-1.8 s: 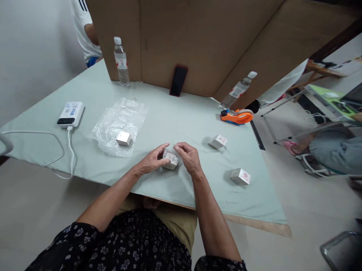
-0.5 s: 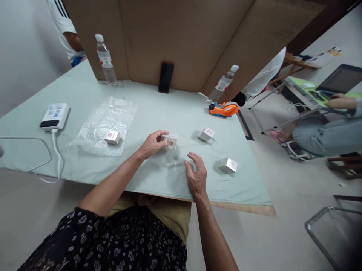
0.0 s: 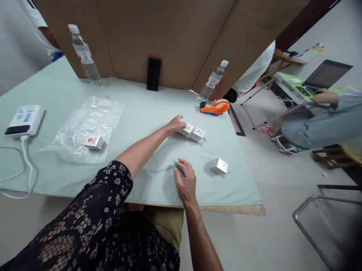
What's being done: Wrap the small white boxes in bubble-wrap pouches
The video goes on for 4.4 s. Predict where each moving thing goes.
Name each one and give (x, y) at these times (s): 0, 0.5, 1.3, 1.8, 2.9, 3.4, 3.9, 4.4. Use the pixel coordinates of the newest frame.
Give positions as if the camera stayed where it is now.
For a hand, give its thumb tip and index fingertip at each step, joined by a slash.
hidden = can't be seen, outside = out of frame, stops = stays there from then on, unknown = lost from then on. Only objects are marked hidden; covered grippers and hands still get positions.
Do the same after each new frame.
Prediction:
small white box with red logo: (94, 142) (94, 142) (115, 159) (148, 164) (141, 162) (139, 160) (135, 164) (140, 166)
clear bubble-wrap pouch: (86, 132) (86, 132) (86, 132) (85, 132) (134, 159) (136, 163) (137, 155) (141, 154)
left hand: (186, 127)/(184, 117) (169, 150)/(168, 137) (111, 160)/(97, 138) (81, 163)/(89, 147) (133, 192)/(140, 185) (122, 190)/(125, 190) (127, 167)/(129, 168) (136, 162)/(137, 164)
right hand: (176, 168)/(175, 164) (177, 168)/(175, 163) (142, 173)/(145, 157) (143, 171)/(148, 156) (139, 171)/(139, 154) (137, 169)/(137, 154) (143, 162)/(140, 154) (143, 165)/(147, 167)

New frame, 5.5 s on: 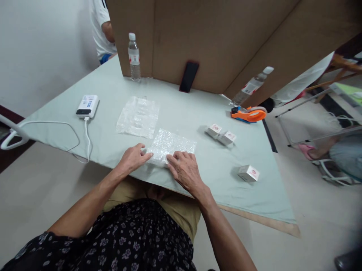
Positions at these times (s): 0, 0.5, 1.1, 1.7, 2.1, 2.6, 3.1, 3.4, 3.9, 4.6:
small white box with red logo: (167, 160) (165, 160) (172, 162) (177, 166) (178, 167) (174, 164) (177, 164) (175, 161) (176, 163) (172, 163)
clear bubble-wrap pouch: (171, 149) (175, 149) (180, 150) (180, 154) (177, 153) (176, 152) (176, 152) (177, 154) (177, 158) (172, 163)
left hand: (152, 153)/(146, 149) (159, 154)/(157, 155) (169, 159)/(171, 160) (174, 162)/(171, 164) (172, 163)/(172, 165) (169, 166)/(176, 152) (172, 162)/(175, 157) (173, 162)/(178, 155) (174, 163)/(178, 161) (171, 161)/(172, 157)
right hand: (169, 163)/(167, 159) (167, 163)/(167, 160) (177, 169)/(175, 164) (185, 166)/(191, 161) (179, 159)/(180, 163) (175, 167)/(173, 160) (177, 169)/(173, 161) (182, 151)/(185, 149) (179, 146)/(180, 150) (174, 170)/(172, 158)

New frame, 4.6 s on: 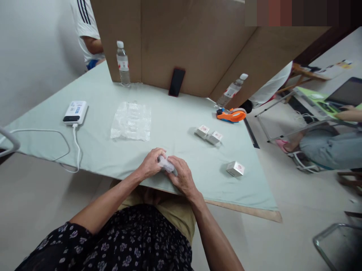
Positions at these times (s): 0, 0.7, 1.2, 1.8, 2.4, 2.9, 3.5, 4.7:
small white box with red logo: (166, 164) (170, 154) (171, 157) (167, 155) (190, 150) (210, 145) stops
small white box with red logo: (235, 169) (235, 169) (235, 169) (235, 169) (235, 169) (235, 169) (235, 169) (160, 150)
clear bubble-wrap pouch: (166, 164) (170, 154) (171, 155) (167, 154) (190, 150) (209, 145) stops
clear bubble-wrap pouch: (131, 121) (131, 121) (131, 121) (131, 121) (131, 121) (155, 114) (161, 139) (156, 146)
left hand: (164, 162)/(166, 159) (171, 157)/(169, 143) (171, 158)/(170, 144) (169, 156)/(170, 150) (172, 156)/(170, 144) (158, 135)/(162, 129) (152, 161)/(156, 163) (148, 171)/(152, 172)
right hand: (168, 171)/(166, 159) (170, 159)/(173, 157) (174, 142)/(174, 144) (170, 159)/(169, 154) (188, 153)/(191, 144) (208, 148)/(213, 139) (234, 173)/(244, 164) (160, 156)/(160, 145)

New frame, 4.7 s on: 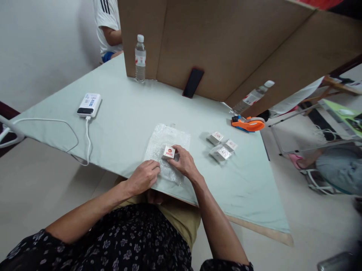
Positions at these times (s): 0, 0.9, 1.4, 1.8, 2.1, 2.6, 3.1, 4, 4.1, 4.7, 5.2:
small white box with red logo: (169, 153) (170, 152) (170, 158) (170, 159) (168, 156) (164, 157) (169, 159) (173, 159) (173, 160) (171, 157) (172, 156)
clear bubble-wrap pouch: (168, 151) (174, 141) (174, 146) (175, 145) (174, 145) (170, 146) (181, 150) (178, 150) (176, 150) (171, 149) (173, 146)
left hand: (155, 173)/(159, 175) (166, 150)/(165, 151) (166, 153)/(166, 154) (168, 152)/(166, 154) (162, 154)/(163, 147) (153, 152)/(147, 146) (166, 155)/(168, 154) (170, 158)/(170, 158) (170, 158)/(170, 157) (169, 160)/(172, 147) (168, 158)/(172, 146)
right hand: (169, 159)/(170, 148) (174, 153)/(175, 155) (174, 156)/(175, 158) (178, 156)/(175, 154) (168, 161)/(164, 158) (167, 160)/(163, 157) (169, 164)/(166, 159) (180, 158)/(191, 150) (179, 158)/(188, 148) (175, 159)/(172, 146) (171, 167)/(171, 144)

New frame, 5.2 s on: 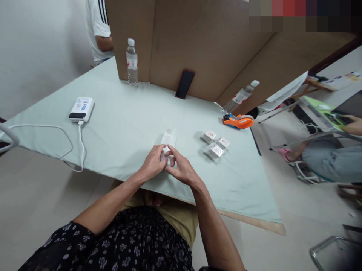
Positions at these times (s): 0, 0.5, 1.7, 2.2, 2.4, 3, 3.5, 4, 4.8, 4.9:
small white box with red logo: (168, 157) (167, 157) (164, 161) (164, 159) (166, 159) (164, 158) (159, 157) (159, 156) (163, 153) (163, 153)
clear bubble-wrap pouch: (168, 147) (169, 148) (165, 158) (164, 158) (166, 158) (165, 156) (159, 157) (159, 156) (163, 152) (163, 152)
left hand: (164, 159)/(167, 147) (165, 160)/(172, 150) (165, 156)/(166, 154) (165, 160)/(168, 152) (165, 161)/(169, 150) (165, 156)/(166, 150) (160, 155)/(160, 148) (158, 153)/(160, 149) (157, 157)/(159, 141) (158, 155)/(160, 139)
right hand: (167, 167)/(166, 145) (168, 145)/(172, 145) (166, 159)/(167, 157) (171, 155)/(175, 163) (171, 150)/(170, 155) (167, 145)/(167, 147) (163, 152)/(159, 153) (158, 162)/(158, 154) (159, 161)/(168, 140) (159, 160)/(168, 138)

